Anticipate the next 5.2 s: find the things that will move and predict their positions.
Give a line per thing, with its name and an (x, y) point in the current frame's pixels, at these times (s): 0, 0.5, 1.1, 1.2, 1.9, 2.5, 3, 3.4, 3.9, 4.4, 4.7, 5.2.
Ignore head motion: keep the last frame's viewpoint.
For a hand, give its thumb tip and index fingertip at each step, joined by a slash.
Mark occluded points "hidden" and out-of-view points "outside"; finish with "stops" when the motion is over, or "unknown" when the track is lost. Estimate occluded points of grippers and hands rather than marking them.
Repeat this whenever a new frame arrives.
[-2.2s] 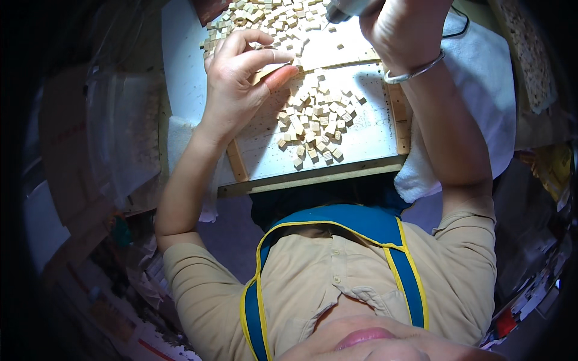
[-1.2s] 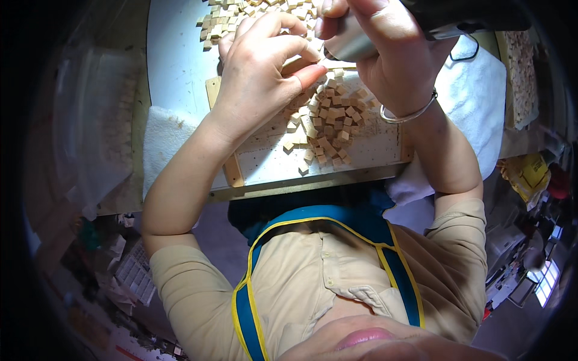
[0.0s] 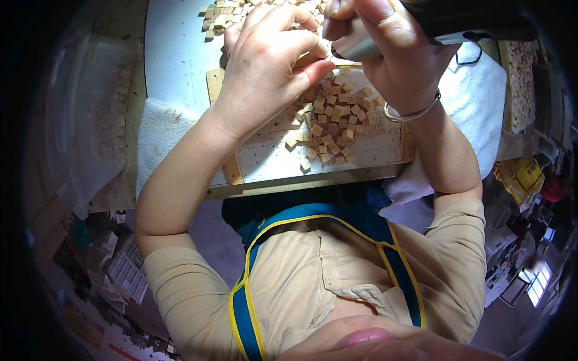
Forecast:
silver and black rotary drill: (417, 20) (425, 22) (437, 25) (438, 27) (436, 30) (426, 26) (433, 21) (431, 22) (430, 26) (471, 18) (453, 19) (435, 26)
small wooden cube: hidden hidden hidden hidden (319, 49) (328, 59) (334, 59) (334, 59) (332, 61) hidden hidden hidden
left hand: (324, 68)/(328, 46) (322, 70)/(311, 63) (325, 49)/(317, 31) (312, 43)/(308, 27) (309, 56)/(313, 39) (324, 72)/(322, 55) (331, 69)/(320, 61) (330, 71)/(318, 61) (330, 71)/(316, 62) (321, 89)/(324, 70) (316, 38)/(313, 27) (306, 50)/(309, 37)
right hand: (327, 18)/outside (440, 0)/outside outside outside outside outside (365, 22)/outside (358, 19)/outside (351, 21)/outside unknown

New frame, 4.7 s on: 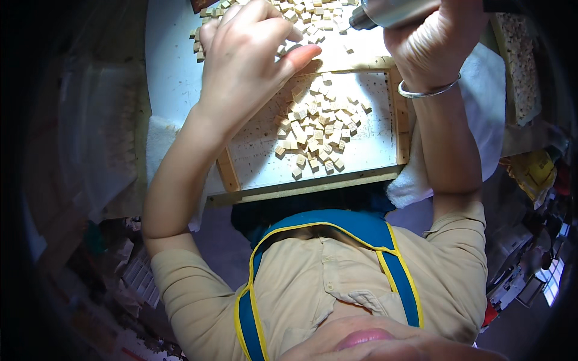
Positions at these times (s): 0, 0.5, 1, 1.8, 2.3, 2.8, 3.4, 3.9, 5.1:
silver and black rotary drill: (417, 6) (396, 18) (396, 17) (402, 14) (401, 12) (400, 17) (398, 15) (439, 2) (414, 15)
left hand: (299, 48)/(293, 38) (289, 61)/(288, 49) (307, 77)/(308, 56) (320, 78)/(306, 69) (321, 78)/(307, 69) (320, 79)/(304, 69) (320, 77)/(306, 61) (319, 85)/(308, 73) (294, 70)/(289, 64)
right hand: outside outside outside (324, 17)/outside (322, 29)/outside (308, 25)/outside (299, 40)/(291, 24) unknown

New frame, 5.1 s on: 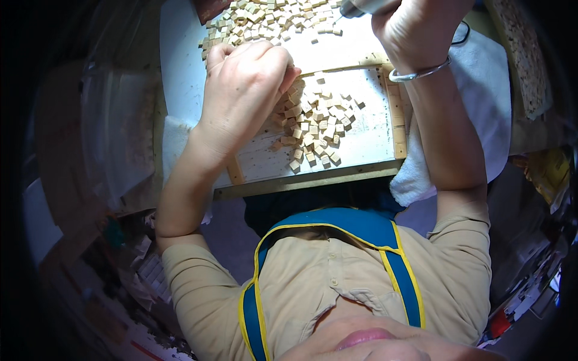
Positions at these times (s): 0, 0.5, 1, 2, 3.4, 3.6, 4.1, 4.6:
silver and black rotary drill: (372, 4) (373, 3) (379, 8) (365, 4) outside outside outside (375, 5)
small wooden cube: hidden (295, 66) (307, 67) (309, 65) hidden hidden hidden hidden
small wooden cube: hidden hidden hidden hidden (264, 69) (270, 66) (272, 65) (307, 65)
left hand: (290, 71)/(284, 66) (304, 83)/(301, 57) (310, 74)/(296, 66) (312, 75)/(300, 68) (251, 65)/(260, 52) (252, 69)/(265, 61) (270, 69)/(273, 55) (299, 72)/(296, 59)
right hand: outside outside (301, 12)/outside (299, 26)/outside outside outside outside (305, 4)/outside

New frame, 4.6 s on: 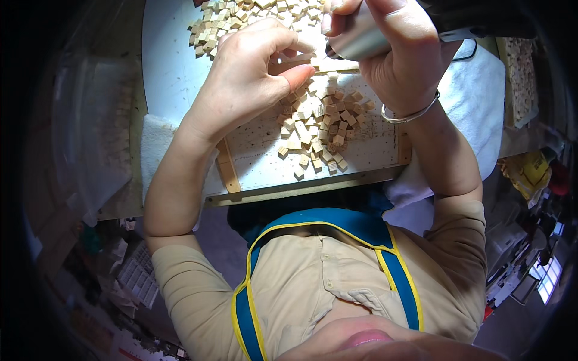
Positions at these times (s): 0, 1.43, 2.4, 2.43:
silver and black rotary drill: (420, 18) (402, 20) outside outside
left hand: (307, 70)/(305, 54) (317, 71)/(310, 60) (234, 72)/(237, 42) (212, 75)/(211, 50)

